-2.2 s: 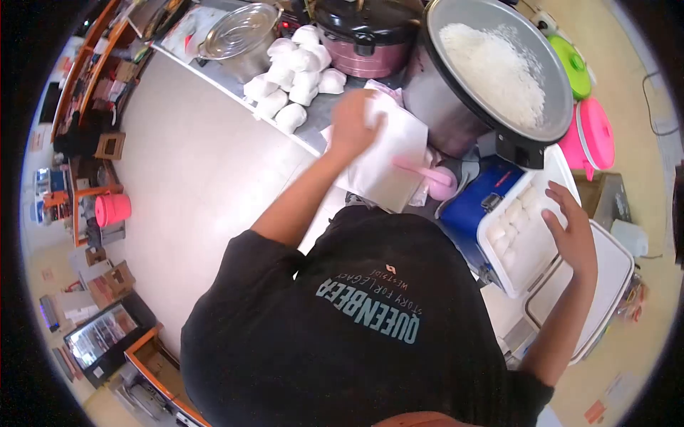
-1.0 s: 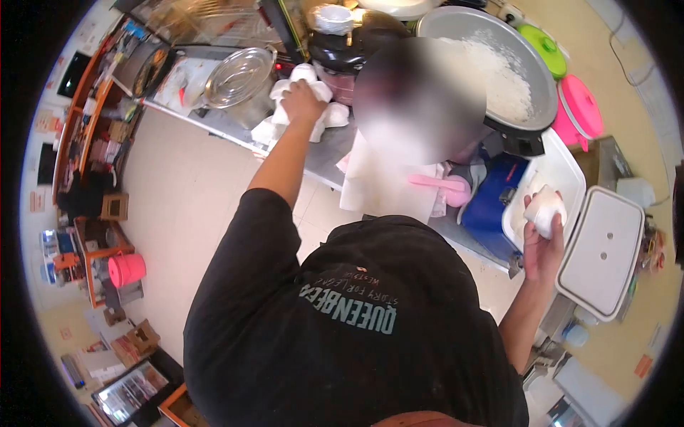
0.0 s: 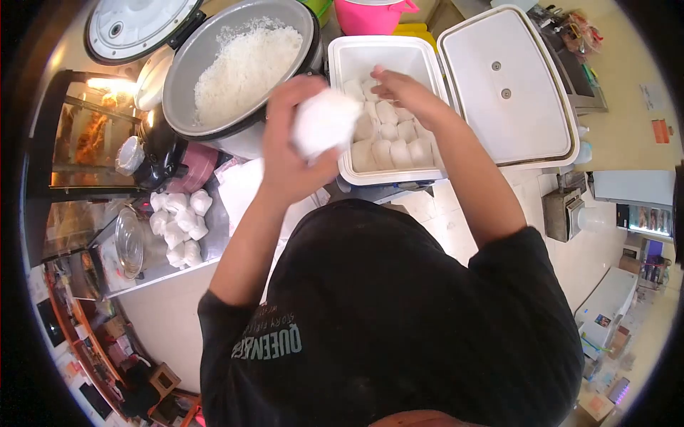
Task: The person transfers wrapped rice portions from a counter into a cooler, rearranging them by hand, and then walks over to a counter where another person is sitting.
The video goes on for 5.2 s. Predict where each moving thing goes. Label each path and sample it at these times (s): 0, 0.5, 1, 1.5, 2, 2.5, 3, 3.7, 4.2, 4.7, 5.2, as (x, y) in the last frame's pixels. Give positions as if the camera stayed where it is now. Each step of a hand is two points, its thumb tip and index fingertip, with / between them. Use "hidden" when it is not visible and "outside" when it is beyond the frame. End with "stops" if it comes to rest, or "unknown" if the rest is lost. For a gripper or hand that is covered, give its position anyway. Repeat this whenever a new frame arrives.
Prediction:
white wrapped rice portion: (325, 123) (376, 116) (377, 117) (377, 118) (381, 117) (384, 126) stops
white wrapped rice portion: hidden hidden hidden (172, 226) (226, 185) (408, 105) (396, 110) (406, 122) stops
white wrapped rice portion: hidden hidden hidden hidden hidden hidden hidden hidden (172, 247) (179, 223) (294, 193)
left hand: (338, 149)/(315, 87) (258, 192)/(255, 174) (184, 236)/(160, 241) (182, 230)/(159, 230) (247, 198)/(203, 149) (409, 120)/(411, 96) (396, 129)/(403, 112) (371, 141)/(384, 120) (251, 186)/(250, 179) (196, 217)/(173, 223) (310, 200)/(266, 164)
right hand: (375, 74)/(373, 74) (372, 123)/(383, 104) (379, 131)/(378, 101) (378, 128)/(374, 95) (379, 129)/(386, 107) (403, 143)/(398, 118) (409, 127)/(396, 89) (407, 136)/(411, 120) (402, 129)/(399, 107) (404, 120)/(391, 89) (336, 207)/(327, 129)

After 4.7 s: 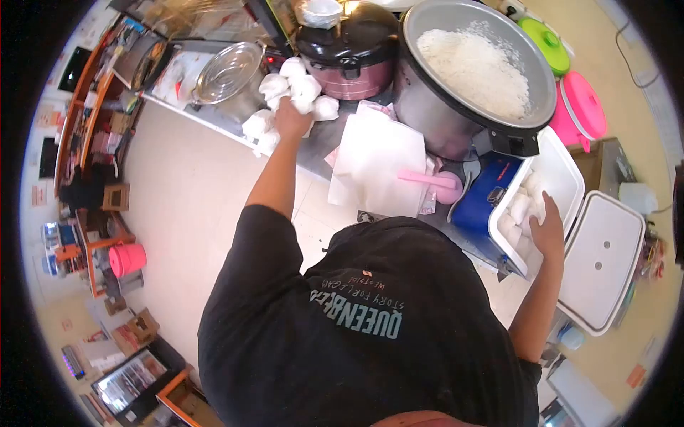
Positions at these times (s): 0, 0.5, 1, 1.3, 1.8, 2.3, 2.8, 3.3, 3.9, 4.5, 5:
white wrapped rice portion: (298, 105) (540, 234) (594, 212) (554, 211) (534, 230) (537, 229) stops
white wrapped rice portion: hidden hidden hidden hidden hidden hidden hidden (276, 129) (402, 174) (470, 188) (418, 194)
white wrapped rice portion: hidden (301, 124) (301, 124) (301, 124) (301, 124) (301, 124) (301, 124) (301, 124) (301, 124) (316, 122) (413, 165)
left hand: (311, 114)/(285, 97) (487, 225)/(511, 182) (530, 234)/(534, 227) (521, 232)/(518, 225) (522, 228)/(519, 223) (520, 207)/(518, 206) (532, 199)/(541, 194) (284, 126)/(255, 106) (395, 193)/(392, 143) (323, 131)/(310, 111) (411, 202)/(429, 166)
right hand: (534, 219)/(546, 193) (521, 255)/(548, 203) (569, 203)/(586, 189) (544, 215)/(549, 195) (533, 240)/(534, 222) (528, 228)/(533, 198) (550, 213)/(554, 188) (525, 220)/(539, 185) (404, 175)/(410, 150) (467, 191)/(478, 171) (427, 173)/(407, 169)

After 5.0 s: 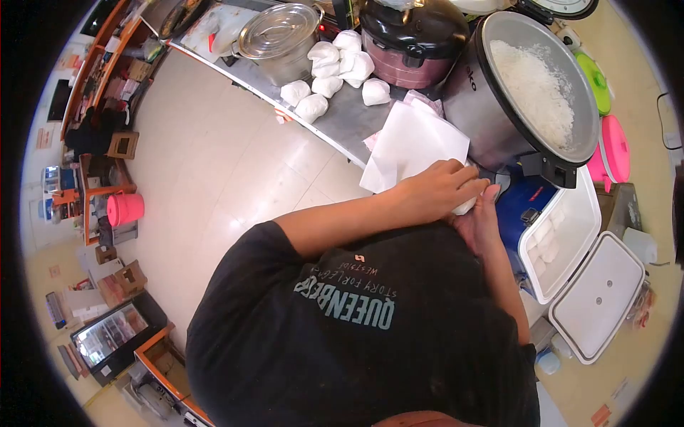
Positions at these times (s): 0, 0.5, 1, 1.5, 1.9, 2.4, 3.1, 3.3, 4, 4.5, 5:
white wrapped rice portion: (465, 203) (469, 193) (602, 261) (573, 219) (567, 217) hidden hidden hidden (574, 234) stops
white wrapped rice portion: (468, 174) (443, 185) (583, 238) hidden hidden hidden hidden hidden (567, 221) stops
white wrapped rice portion: (311, 108) (317, 105) (495, 207) hidden hidden hidden hidden hidden (561, 208) stops
white wrapped rice portion: (295, 93) (295, 93) (295, 93) (295, 93) (295, 93) (295, 93) (295, 93) (295, 93) (303, 101) (607, 282) (583, 220)
left hand: (458, 211)/(486, 180) (320, 120)/(307, 97) (477, 223)/(500, 181) (562, 210)/(582, 199) (546, 209)/(556, 198) (546, 222)/(566, 209) (547, 241)/(568, 238) (398, 120)/(405, 108) (314, 108)/(303, 92) (585, 286)/(616, 264) (555, 235)/(554, 230)
right hand: (479, 185)/(456, 175) (471, 197)/(459, 178) (594, 252)/(586, 233) (556, 212)/(561, 212) (551, 215)/(560, 212) (556, 229)/(561, 218) (547, 219)/(549, 207) (561, 207)/(568, 209) (586, 218)/(586, 213) (598, 277)/(617, 261) (576, 222)/(588, 215)

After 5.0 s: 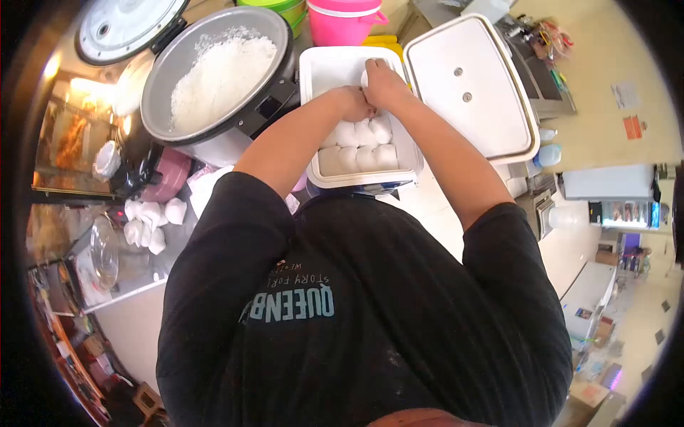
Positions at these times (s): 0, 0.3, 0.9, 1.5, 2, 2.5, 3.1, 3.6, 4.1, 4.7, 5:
white wrapped rice portion: (366, 79) (368, 95) hidden hidden hidden hidden hidden (349, 107) hidden hidden hidden
white wrapped rice portion: (156, 241) (156, 241) (156, 241) (156, 241) (156, 236) (183, 241) (245, 204) (256, 206) (391, 72) (362, 68) (352, 75)
white wrapped rice portion: (175, 211) (175, 211) (175, 211) (175, 211) (175, 211) (175, 211) (177, 202) (183, 229) (367, 60) hidden hidden
left hand: (372, 116)/(371, 113) (366, 116)/(365, 114) (360, 111)/(363, 103) (326, 111)/(337, 89) (163, 235)/(147, 241) (195, 240)/(176, 241) (185, 202)/(170, 203) (192, 231)/(164, 211) (367, 81)/(364, 40) (340, 88)/(354, 70) (337, 89)/(333, 86)
right hand: (366, 88)/(369, 68) (379, 105)/(374, 82) (375, 113)/(371, 103) (346, 105)/(345, 86) (315, 117)/(309, 80) (229, 235)/(219, 203) (241, 204)/(244, 184) (248, 219)/(256, 181) (371, 77)/(378, 67) (358, 76)/(368, 64) (347, 83)/(356, 67)

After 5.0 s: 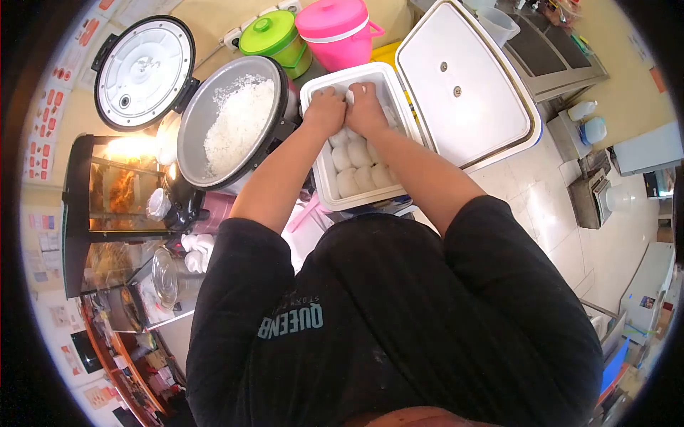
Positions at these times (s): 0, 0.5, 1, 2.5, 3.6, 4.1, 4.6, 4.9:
white wrapped rice portion: (349, 96) (350, 98) (349, 102) (343, 111) hidden hidden hidden hidden
white wrapped rice portion: hidden hidden hidden hidden (198, 248) (225, 250) (258, 234) (259, 240)
left hand: (341, 113)/(338, 110) (340, 116)/(338, 114) (336, 120)/(334, 115) (343, 134)/(338, 107) (211, 244)/(190, 246) (237, 255)/(210, 245) (196, 255)/(183, 255) (199, 259)/(190, 254)
right hand: (348, 105)/(352, 88) (347, 107)/(353, 95) (345, 110)/(356, 107) (351, 124)/(355, 117) (277, 209)/(264, 182) (234, 250)/(239, 233) (247, 230)/(249, 212) (250, 238)/(252, 220)

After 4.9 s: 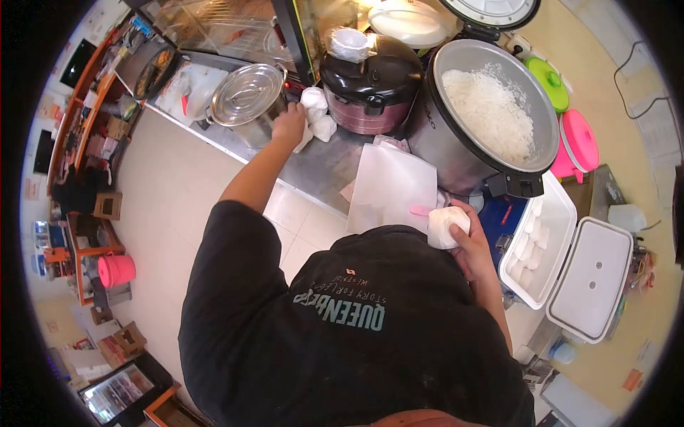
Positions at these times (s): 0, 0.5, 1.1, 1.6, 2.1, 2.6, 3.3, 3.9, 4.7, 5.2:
white wrapped rice portion: (448, 227) (464, 230) (545, 287) (593, 274) (578, 219) (567, 217) (553, 215) (550, 215) hidden hidden
white wrapped rice portion: (299, 126) (469, 215) (548, 277) (564, 235) (552, 224) (547, 220) hidden hidden hidden hidden
left hand: (298, 124)/(297, 111) (453, 217)/(462, 208) (535, 290)/(555, 255) (552, 238)/(567, 233) (540, 227)/(548, 218) (541, 210)/(546, 213) (539, 212)/(553, 200) (534, 212)/(539, 205) stops
right hand: (453, 223)/(453, 203) (461, 227)/(468, 207) (538, 289)/(554, 273) (588, 272)/(602, 269) (569, 223)/(580, 214) (553, 223)/(555, 217) (549, 225)/(563, 202) (547, 227)/(555, 205) (547, 226)/(550, 206) (542, 229)/(554, 207)

